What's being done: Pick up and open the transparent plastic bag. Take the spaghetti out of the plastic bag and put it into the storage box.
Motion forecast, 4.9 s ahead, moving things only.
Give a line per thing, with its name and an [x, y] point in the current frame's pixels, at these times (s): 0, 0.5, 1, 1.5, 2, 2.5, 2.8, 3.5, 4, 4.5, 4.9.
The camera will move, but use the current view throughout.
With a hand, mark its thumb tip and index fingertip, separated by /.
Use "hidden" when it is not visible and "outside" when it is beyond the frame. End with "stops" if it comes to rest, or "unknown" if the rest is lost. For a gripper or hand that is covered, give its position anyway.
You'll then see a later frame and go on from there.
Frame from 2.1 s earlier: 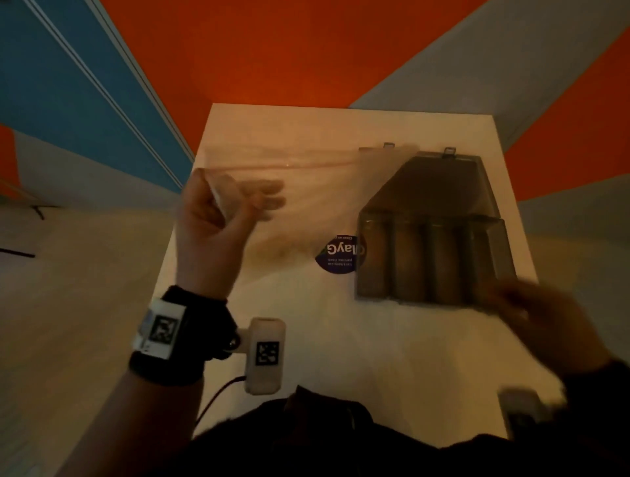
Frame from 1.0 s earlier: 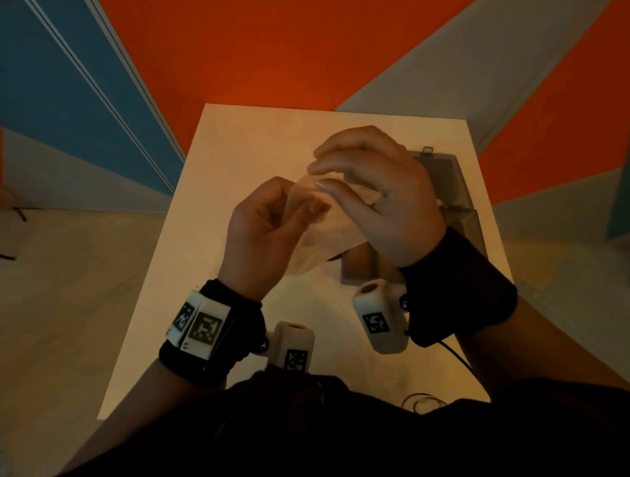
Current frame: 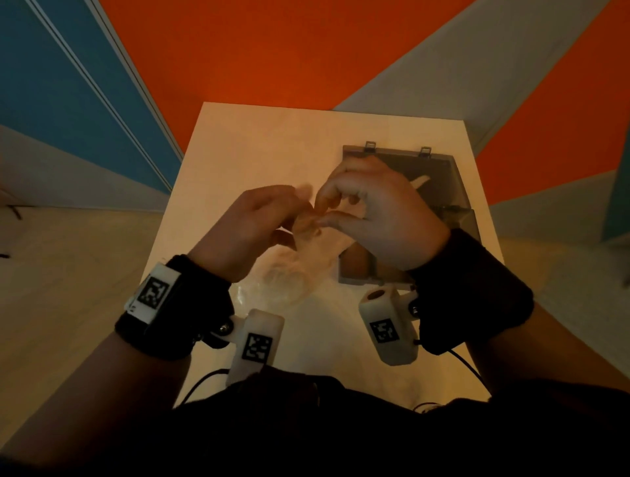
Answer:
transparent plastic zip bag: [300, 258] [318, 262] [310, 267] [309, 271] [317, 264] [317, 229] [323, 223] [330, 239] [323, 223] [292, 234] [277, 220]
bundle of yellow spaghetti packets: [281, 280] [300, 282] [287, 292] [289, 301] hidden hidden hidden [327, 276] [320, 261] [305, 279] [300, 257]
left hand: [308, 188]/[315, 222] [317, 233]/[318, 240] [325, 238]/[320, 249] [311, 242]/[315, 256] [312, 235]/[317, 255] [322, 226]/[330, 248] [321, 225]/[320, 245] [305, 232]/[285, 231] [240, 233]/[234, 249] [205, 193]/[229, 178] [202, 169]/[193, 195]
right hand: [314, 219]/[316, 211] [324, 236]/[330, 238] [328, 233]/[329, 238] [326, 232]/[325, 239] [341, 233]/[333, 238] [324, 236]/[334, 227] [357, 218]/[356, 177] [370, 194]/[360, 191] [401, 130]/[396, 142] [324, 155]/[324, 161] [325, 151]/[321, 140]

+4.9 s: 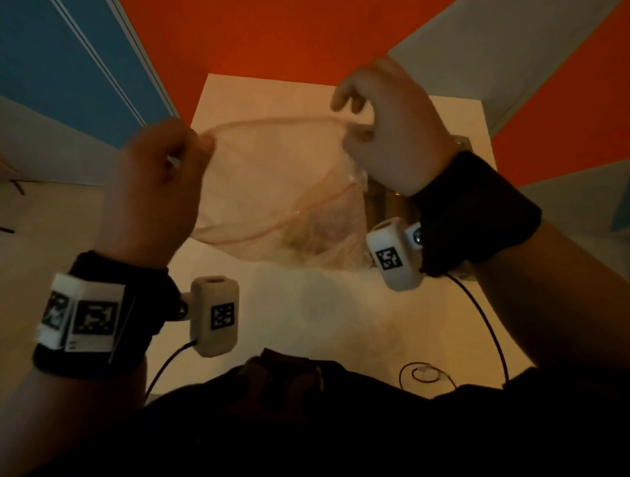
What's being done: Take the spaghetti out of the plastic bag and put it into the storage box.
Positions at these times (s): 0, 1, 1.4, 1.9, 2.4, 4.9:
transparent plastic zip bag: [290, 197] [295, 236] [307, 265] [305, 262] [292, 265] [294, 275]
bundle of yellow spaghetti packets: [313, 236] [279, 232] [295, 273] [295, 265] [292, 271] [287, 282]
left hand: [213, 139]/[202, 167] [242, 207]/[236, 212] [274, 239]/[279, 258] [281, 236]/[279, 238] [251, 249]/[260, 249] [265, 275]/[312, 252]
right hand: [343, 123]/[339, 111] [345, 226]/[336, 223] [337, 234]/[334, 234] [339, 239]/[332, 234] [313, 263]/[313, 251] [290, 276]/[288, 276]

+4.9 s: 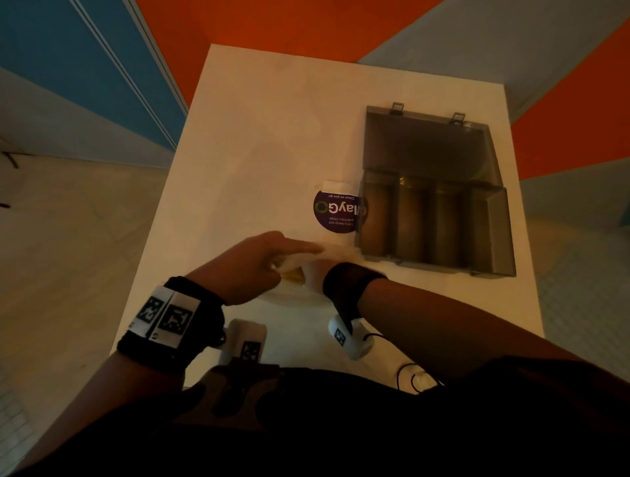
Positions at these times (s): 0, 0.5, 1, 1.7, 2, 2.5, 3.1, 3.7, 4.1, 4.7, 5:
transparent plastic zip bag: [300, 268] [307, 268] [297, 257] [265, 219] stops
bundle of yellow spaghetti packets: [293, 274] [298, 273] [306, 252] [436, 190] [394, 205] [388, 192] [393, 199] [388, 199] [393, 193] [395, 188] [391, 187]
left hand: [273, 271]/[323, 248] [266, 264]/[294, 251] [262, 273]/[292, 226] [259, 268]/[262, 224] [257, 265]/[266, 229] [255, 265]/[271, 241] [236, 245]/[253, 253] [372, 245]/[379, 232] [372, 239]/[393, 225] [389, 223]/[395, 211] [381, 223]/[389, 211]
right hand: [296, 269]/[294, 269] [310, 278]/[301, 289] [322, 248]/[295, 234] [429, 207]/[426, 190] [400, 214]/[399, 217] [369, 199]/[407, 166] [447, 243]/[439, 234] [394, 188]/[389, 196] [424, 158]/[413, 141] [394, 213]/[407, 192] [409, 189]/[408, 184]

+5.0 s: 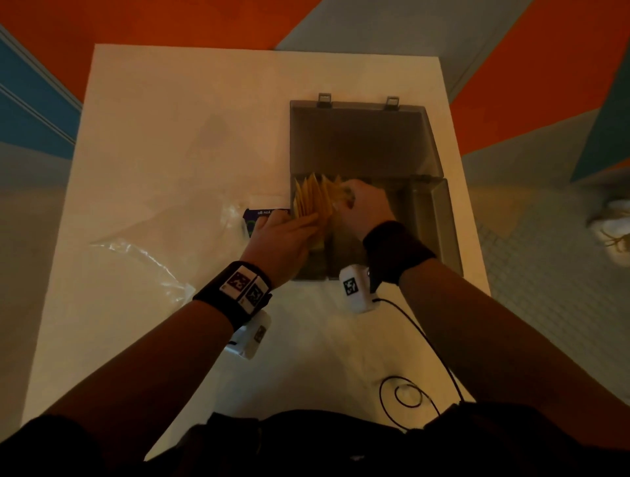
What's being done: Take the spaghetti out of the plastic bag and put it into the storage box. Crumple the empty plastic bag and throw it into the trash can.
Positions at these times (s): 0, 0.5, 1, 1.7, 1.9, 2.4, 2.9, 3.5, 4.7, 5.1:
transparent plastic zip bag: [179, 251] [179, 251] [179, 251] [179, 251] [179, 251] [179, 251] [179, 251] [179, 251] [207, 214] [249, 276]
bundle of yellow spaghetti packets: [315, 202] [311, 203] [314, 207] [313, 211] [312, 204] [313, 200] [315, 201] [314, 196] [308, 218] [308, 218]
left hand: [310, 244]/[319, 227] [312, 259]/[327, 240] [306, 253]/[317, 235] [301, 265]/[317, 260] [304, 241]/[325, 234] [288, 226]/[306, 229] [281, 236]/[290, 255] [189, 285]/[222, 290] [178, 248]/[180, 246] [227, 291]/[191, 224]
right hand: [337, 200]/[338, 192] [333, 176]/[332, 167] [339, 185]/[333, 186] [357, 240]/[343, 251] [340, 243]/[320, 248] [340, 221]/[327, 229] [316, 239]/[291, 239] [288, 236]/[300, 194] [242, 254]/[243, 240] [257, 275]/[237, 268]

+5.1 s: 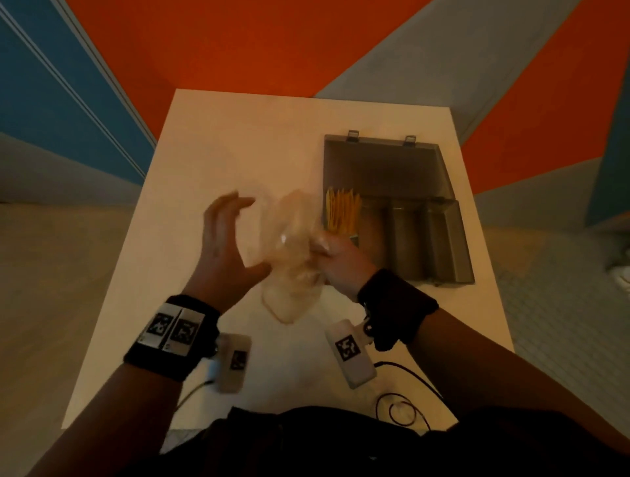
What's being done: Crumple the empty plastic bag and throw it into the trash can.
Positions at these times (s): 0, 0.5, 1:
transparent plastic zip bag: [292, 256] [255, 240] [303, 258]
left hand: [277, 261]/[260, 202] [271, 245]/[281, 233] [305, 276]/[315, 252]
right hand: [301, 251]/[285, 245] [303, 239]/[274, 214] [303, 261]/[305, 253]

